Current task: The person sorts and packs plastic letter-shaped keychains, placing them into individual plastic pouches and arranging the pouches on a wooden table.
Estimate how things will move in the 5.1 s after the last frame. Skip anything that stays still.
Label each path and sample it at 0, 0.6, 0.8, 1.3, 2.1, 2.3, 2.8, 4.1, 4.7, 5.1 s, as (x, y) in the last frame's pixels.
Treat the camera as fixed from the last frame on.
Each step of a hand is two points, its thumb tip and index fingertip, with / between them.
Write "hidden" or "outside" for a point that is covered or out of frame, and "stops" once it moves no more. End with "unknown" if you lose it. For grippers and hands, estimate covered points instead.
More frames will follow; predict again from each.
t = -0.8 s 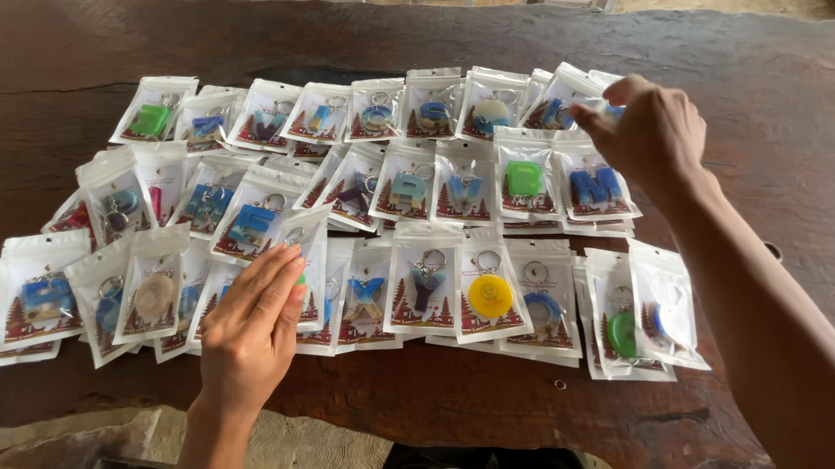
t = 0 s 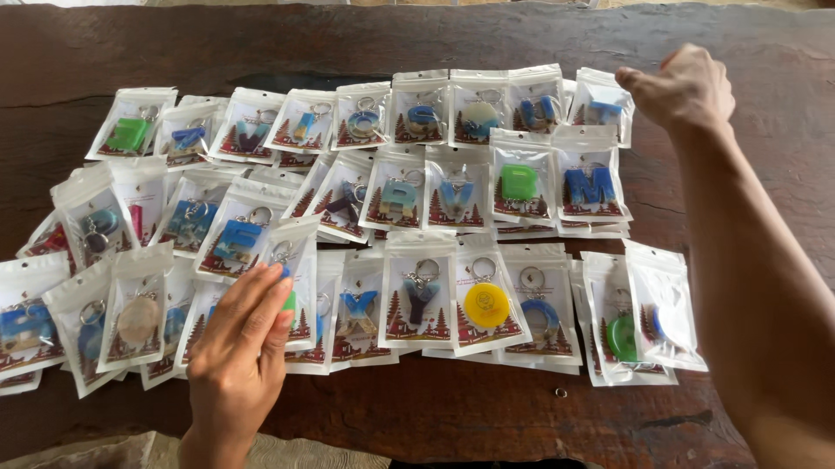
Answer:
pouch with blue G keychain: (279, 267) (312, 217) (392, 180) (461, 186) stops
pouch with dark blue round keychain: (663, 307) (663, 307) (663, 307) (663, 307) (663, 307) (666, 306) (582, 292) (466, 84) (418, 102) (418, 102)
pouch with purple-blue Y keychain: (419, 290) (419, 290) (419, 290) (419, 290) (419, 290) (419, 290) (419, 290) (419, 290) (415, 298) (404, 278)
left hand: (290, 314)/(286, 282) (284, 233)/(269, 212) (366, 157)/(356, 165) (503, 222)/(474, 207) (456, 351)/(450, 276) (454, 355)/(450, 277) (454, 357)/(448, 281) (444, 359)/(447, 289) (445, 353)/(448, 288) (418, 309)/(431, 267)
right hand: (611, 71)/(661, 88) (606, 102)/(639, 89) (616, 102)/(649, 79) (517, 184)/(520, 141) (638, 376)/(629, 246) (638, 380)/(631, 249) (558, 346)/(551, 236) (484, 66)/(485, 28) (427, 83)/(420, 42) (416, 121)/(413, 69)

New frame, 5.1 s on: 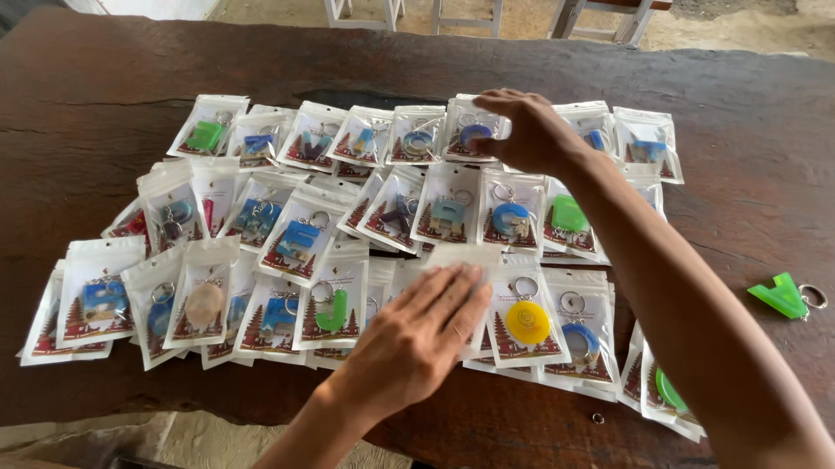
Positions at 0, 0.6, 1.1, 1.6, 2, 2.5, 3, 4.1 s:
pouch with purple-blue Y keychain: (457, 293) (446, 208) stops
pouch with green round keychain: (668, 382) (668, 382) (713, 380) (620, 361) (425, 124) (413, 132) stops
pouch with blue I keychain: (363, 135) (363, 135) (363, 135) (363, 135) (356, 130) (348, 123) (354, 125) (350, 131)
left hand: (466, 324)/(486, 285) (457, 249)/(474, 201) (513, 340)/(520, 294) (591, 361)/(591, 324) (413, 132)/(408, 124) (399, 130)/(387, 119) (418, 148)/(400, 137) (413, 238)/(402, 203)
right hand: (472, 147)/(473, 100) (666, 341)/(668, 270) (715, 334)/(706, 305) (652, 300)/(636, 263) (647, 246)/(649, 207) (650, 257)/(653, 225) (669, 378)/(699, 303) (691, 378)/(698, 293)

